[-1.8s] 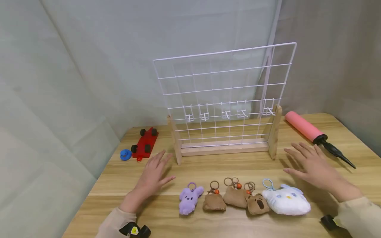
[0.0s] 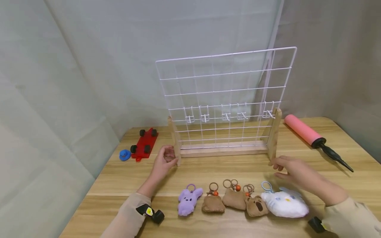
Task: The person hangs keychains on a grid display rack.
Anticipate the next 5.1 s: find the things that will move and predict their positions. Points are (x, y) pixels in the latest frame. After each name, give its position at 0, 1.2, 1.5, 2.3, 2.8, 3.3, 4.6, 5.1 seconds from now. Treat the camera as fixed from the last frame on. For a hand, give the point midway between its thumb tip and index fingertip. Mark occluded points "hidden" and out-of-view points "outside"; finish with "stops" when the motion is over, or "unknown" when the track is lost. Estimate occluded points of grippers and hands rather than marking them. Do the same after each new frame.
white Hello Kitty plush keychain: (286, 204) (286, 204) (285, 205) (286, 204) (286, 209) (281, 185) (270, 152) (269, 143)
right hand: (266, 172) (258, 187) (259, 187) (266, 182) (272, 176) (278, 164) (273, 132) (271, 122)

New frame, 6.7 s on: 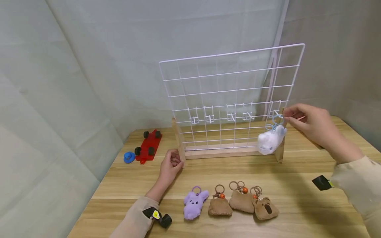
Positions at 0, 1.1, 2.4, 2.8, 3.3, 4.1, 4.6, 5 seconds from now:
right hand: (281, 117) (276, 150) (250, 188) (248, 191) (248, 192) (249, 193) (249, 191) (251, 188)

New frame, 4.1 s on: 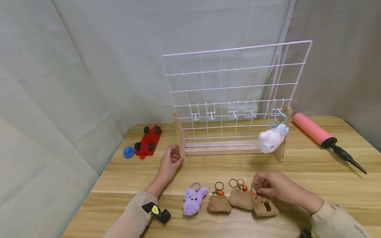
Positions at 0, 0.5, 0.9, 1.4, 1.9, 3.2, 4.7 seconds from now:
brown bear plush keychain: (264, 206) (265, 207) (264, 207) (264, 205) (256, 182) (251, 148) (252, 137)
right hand: (249, 191) (249, 189) (251, 186) (254, 180) (256, 168) (251, 130) (251, 117)

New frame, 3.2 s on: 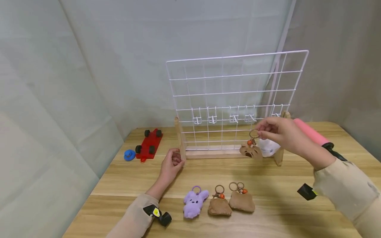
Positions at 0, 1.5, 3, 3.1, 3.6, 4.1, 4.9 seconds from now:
brown bear plush keychain: (251, 151) (252, 140) (249, 138) stops
right hand: (252, 133) (251, 121) (257, 125) (257, 127) (256, 143) (248, 157) (235, 173)

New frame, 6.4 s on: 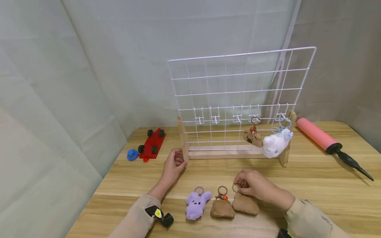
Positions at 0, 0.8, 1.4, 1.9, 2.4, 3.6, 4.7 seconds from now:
brown bear plush keychain: (245, 204) (245, 204) (245, 204) (245, 204) (245, 203) (241, 173) (239, 145)
right hand: (230, 188) (231, 188) (232, 186) (234, 182) (237, 179) (239, 154) (239, 125)

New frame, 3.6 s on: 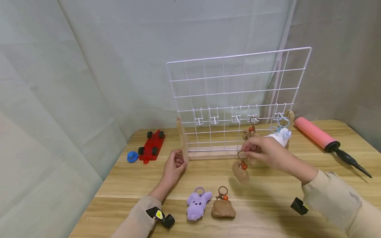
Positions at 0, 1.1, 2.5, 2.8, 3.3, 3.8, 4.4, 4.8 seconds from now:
brown bear plush keychain: (240, 173) (238, 144) (238, 140) stops
right hand: (238, 154) (237, 125) (235, 123) (236, 122) (236, 125) (235, 140) (232, 156) (225, 168)

